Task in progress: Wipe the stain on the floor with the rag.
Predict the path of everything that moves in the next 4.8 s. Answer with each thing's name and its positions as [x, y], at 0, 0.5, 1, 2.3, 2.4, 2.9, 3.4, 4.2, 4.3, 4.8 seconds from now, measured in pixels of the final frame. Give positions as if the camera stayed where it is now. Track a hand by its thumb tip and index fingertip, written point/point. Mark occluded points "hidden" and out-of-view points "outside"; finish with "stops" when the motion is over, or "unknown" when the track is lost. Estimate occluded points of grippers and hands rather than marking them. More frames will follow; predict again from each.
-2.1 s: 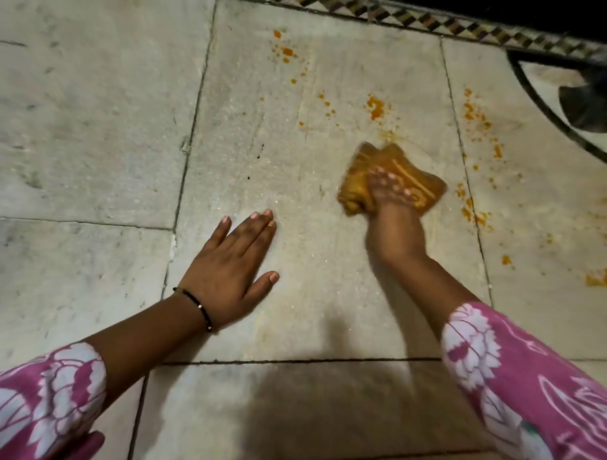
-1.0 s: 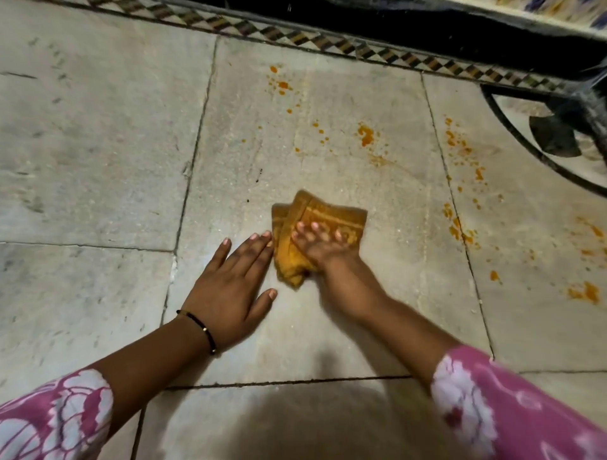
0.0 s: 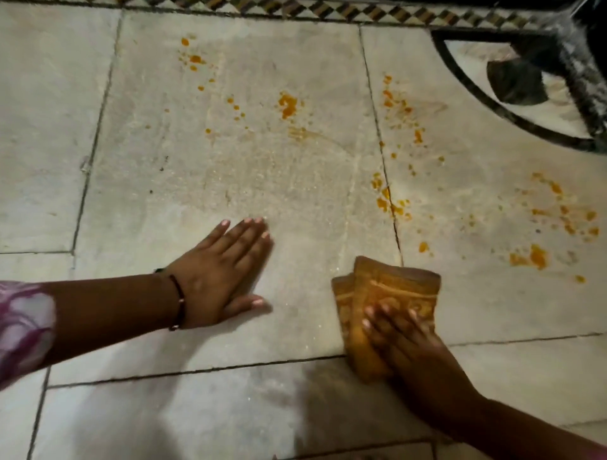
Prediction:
mustard yellow rag: [387, 311] [419, 302] [379, 218] [367, 231] [402, 260] [356, 198] [428, 307] [461, 283] [460, 238] [451, 273]
left hand: [268, 289]/[259, 233] [329, 260]/[303, 218] stops
right hand: [386, 360]/[359, 315] [430, 336]/[401, 306] [374, 257]/[360, 218] [377, 271]/[348, 234] [412, 297]/[384, 263] [365, 228]/[336, 192] [423, 350]/[419, 293] [443, 316]/[441, 259] [432, 252]/[448, 205] [427, 294]/[433, 246]

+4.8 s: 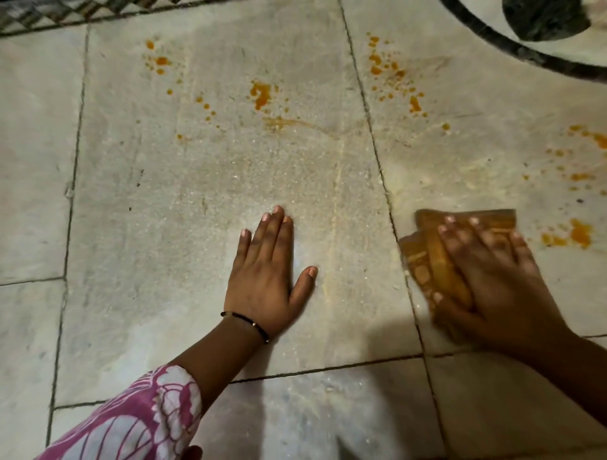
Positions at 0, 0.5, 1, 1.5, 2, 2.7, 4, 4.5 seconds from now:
mustard yellow rag: [460, 264] [365, 167] [479, 247] [554, 306] outside outside [553, 187] [562, 232]
left hand: [312, 263]/[286, 217] [309, 263]/[280, 216] [309, 263]/[283, 220] [426, 283]/[400, 215] [457, 290]/[429, 217] [459, 288]/[433, 212] [455, 287]/[427, 206] [454, 288]/[426, 206]
right hand: [430, 292]/[438, 232] [344, 179]/[344, 135] [446, 267]/[457, 206] [524, 340]/[521, 275] [590, 343]/[602, 287] [601, 267]/outside [513, 196]/[522, 151] [533, 240]/[538, 196]

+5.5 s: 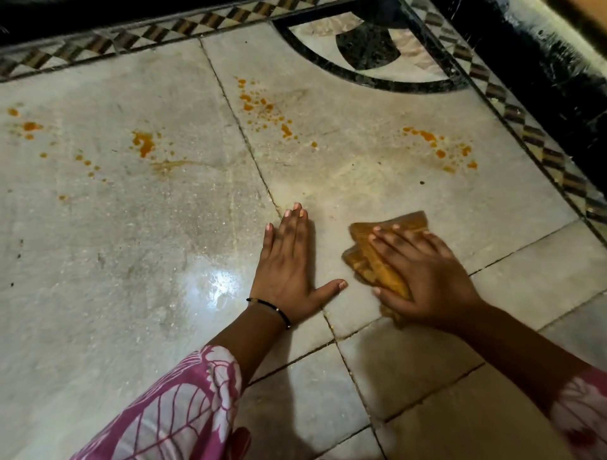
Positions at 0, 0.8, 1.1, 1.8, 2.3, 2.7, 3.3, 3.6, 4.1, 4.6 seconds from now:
mustard yellow rag: [392, 259] [367, 204] [275, 217] [361, 257] [470, 153] [458, 194] [432, 197] [431, 131] [417, 231] [403, 191]
left hand: [345, 276]/[307, 211] [242, 269]/[214, 232] [234, 265]/[201, 230] [290, 242]/[263, 205] [337, 224]/[309, 181] stops
right hand: [374, 287]/[370, 238] [348, 225]/[349, 175] [255, 253]/[242, 201] [338, 286]/[332, 231] [445, 135]/[479, 125] [439, 205]/[444, 169] [414, 213]/[415, 171] [400, 130]/[424, 104] [404, 228]/[392, 213] [379, 184]/[396, 152]

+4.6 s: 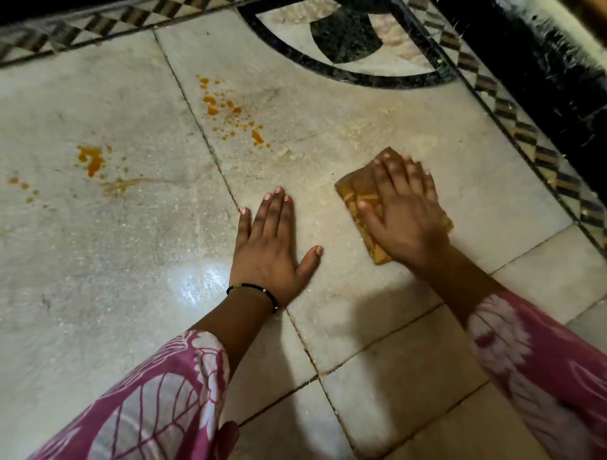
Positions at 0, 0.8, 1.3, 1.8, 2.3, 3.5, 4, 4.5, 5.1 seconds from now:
mustard yellow rag: [389, 204] [360, 157] [382, 122] [399, 127] [403, 141] [131, 363] [136, 289] [67, 228] outside
left hand: [317, 241]/[284, 194] [319, 242]/[287, 196] [319, 243]/[288, 198] [317, 245]/[285, 198] [317, 243]/[284, 196] outside outside outside outside
right hand: [363, 198]/[381, 159] [328, 157]/[354, 123] [350, 114]/[381, 86] [369, 113]/[405, 88] [377, 133]/[392, 102] [104, 418]/[79, 401] [104, 316]/[114, 260] [32, 249]/[31, 203] outside

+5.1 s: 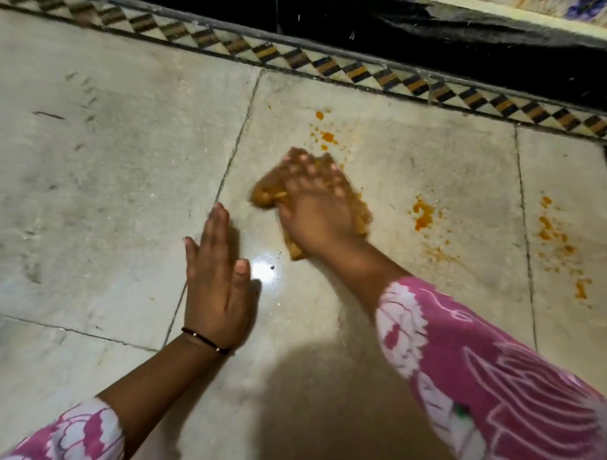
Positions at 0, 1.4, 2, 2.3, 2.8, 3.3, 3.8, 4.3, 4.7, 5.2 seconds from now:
mustard yellow rag: [313, 199] [423, 336] [401, 208] [450, 285] [416, 312] [413, 270] [485, 304] [569, 332] outside [598, 431]
left hand: [244, 250]/[227, 207] [367, 300]/[361, 238] [357, 264]/[341, 205] [349, 254]/[335, 201] [349, 252]/[339, 206] [366, 287]/[353, 229] [372, 287]/[359, 221] [442, 315]/[453, 255] stops
right hand: [280, 201]/[283, 163] [385, 337]/[396, 284] [362, 204]/[374, 167] [417, 286]/[416, 240] [373, 319]/[375, 266] [371, 264]/[395, 223] [447, 279]/[485, 250] [544, 295]/[596, 286] [593, 370]/outside [557, 401]/[584, 356]

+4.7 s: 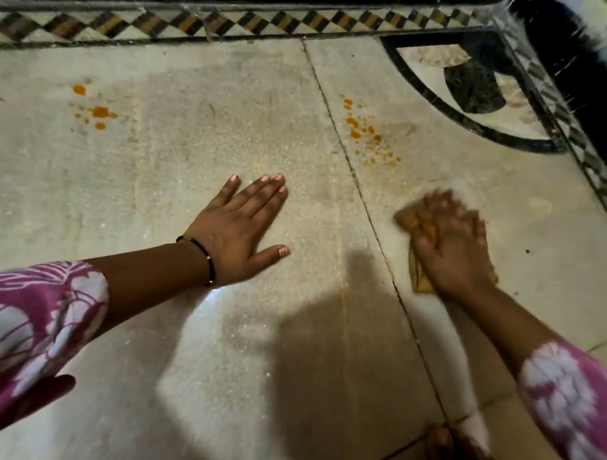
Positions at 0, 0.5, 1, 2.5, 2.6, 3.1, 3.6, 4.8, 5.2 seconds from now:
mustard yellow rag: [444, 245] [431, 274] [360, 261] [430, 266] [400, 235] [373, 269] [350, 334] [379, 277] [399, 125]
left hand: [288, 246]/[282, 186] [289, 245]/[282, 187] [288, 245]/[282, 186] [287, 246]/[283, 186] [288, 246]/[284, 186] [288, 246]/[281, 185] [287, 245]/[281, 185] [291, 248]/[282, 188] [293, 237]/[268, 159]
right hand: [417, 230]/[431, 192] [401, 268]/[411, 221] [328, 257]/[345, 210] [411, 239]/[450, 217] [377, 211]/[409, 198] [339, 254]/[361, 209] [312, 326]/[336, 275] [345, 289]/[350, 236] [381, 100]/[411, 92]

